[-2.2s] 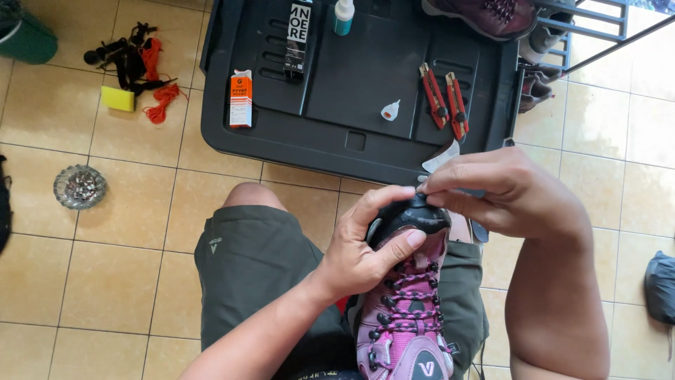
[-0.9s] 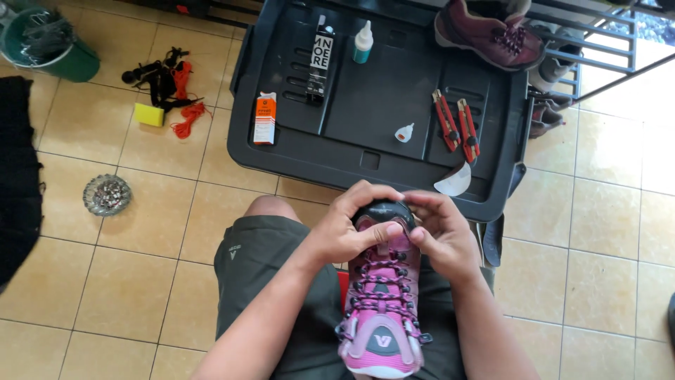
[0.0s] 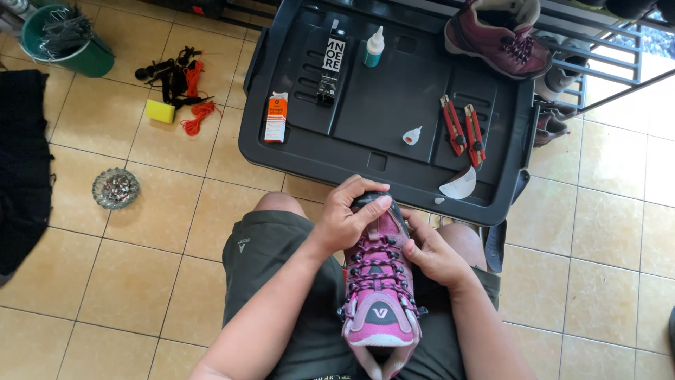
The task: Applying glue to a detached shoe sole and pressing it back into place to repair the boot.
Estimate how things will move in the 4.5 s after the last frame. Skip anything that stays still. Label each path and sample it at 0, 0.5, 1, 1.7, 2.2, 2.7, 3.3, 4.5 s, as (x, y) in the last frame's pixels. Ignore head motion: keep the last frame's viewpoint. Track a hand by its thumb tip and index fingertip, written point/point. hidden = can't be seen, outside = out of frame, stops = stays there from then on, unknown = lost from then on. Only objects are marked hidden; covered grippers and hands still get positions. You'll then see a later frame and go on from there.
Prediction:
pink and purple hiking boot: (379, 281) (375, 275) (376, 269) (378, 269) (377, 271) (378, 267) (397, 245) (373, 196)
left hand: (388, 200)/(388, 188) (375, 192)/(372, 183) (379, 185)/(372, 184) (378, 185)/(372, 185) (378, 184)/(371, 184) (353, 176)/(358, 169) (355, 189)/(373, 180) (309, 159)/(320, 154)
right hand: (412, 241)/(392, 209) (400, 246)/(386, 209) (398, 245)/(390, 207) (410, 250)/(396, 211) (405, 242)/(392, 208) (400, 230)/(395, 205) (425, 205)/(421, 201) (399, 219)/(409, 189)

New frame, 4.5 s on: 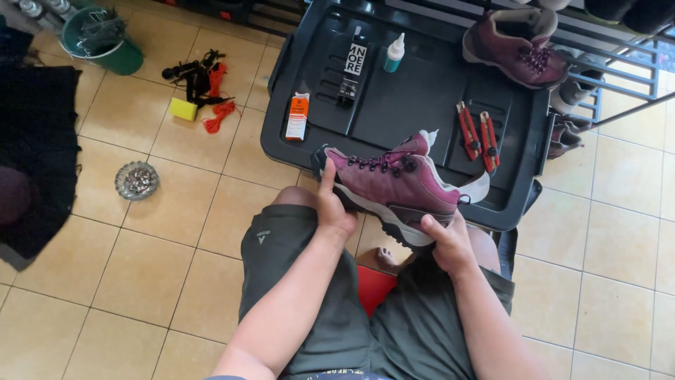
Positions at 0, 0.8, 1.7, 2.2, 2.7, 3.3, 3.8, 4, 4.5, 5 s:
pink and purple hiking boot: (390, 192) (388, 187) (423, 262) (422, 267) (423, 268) (423, 258) (407, 230) (409, 236) (416, 257) (419, 260)
left hand: (331, 154)/(340, 152) (379, 177)/(370, 158) (422, 266)/(431, 193) (422, 264)/(432, 195) (426, 261)/(430, 195) (429, 235)/(427, 212) (396, 199)/(414, 197) (399, 210)/(422, 213) (411, 228)/(429, 218) (415, 230)/(432, 224)
right hand: (415, 214)/(425, 188) (458, 223)/(430, 191) (453, 213)/(450, 184) (455, 214)/(453, 189) (448, 211)/(462, 185) (453, 200)/(452, 196) (484, 216)/(460, 190) (492, 213)/(488, 179) (456, 207)/(472, 175) (456, 208)/(470, 180)

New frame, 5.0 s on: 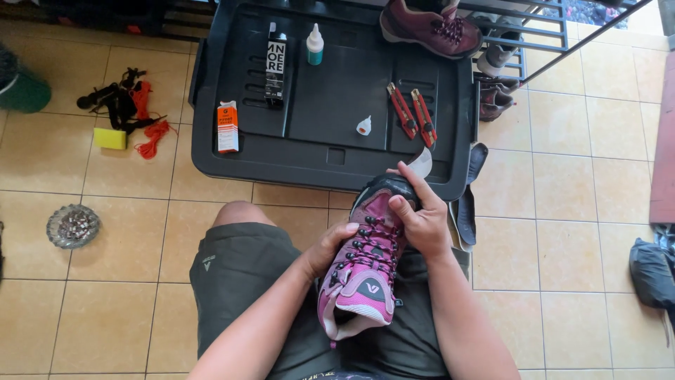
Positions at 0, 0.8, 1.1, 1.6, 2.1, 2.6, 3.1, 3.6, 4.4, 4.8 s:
right hand: (389, 197)/(399, 166) (396, 192)/(411, 183) (395, 192)/(409, 183) (394, 191)/(409, 183) (393, 194)/(413, 183) (397, 194)/(413, 184) (396, 190)/(407, 177) (395, 193)/(412, 185) (385, 189)/(399, 175) (392, 191)/(417, 183)

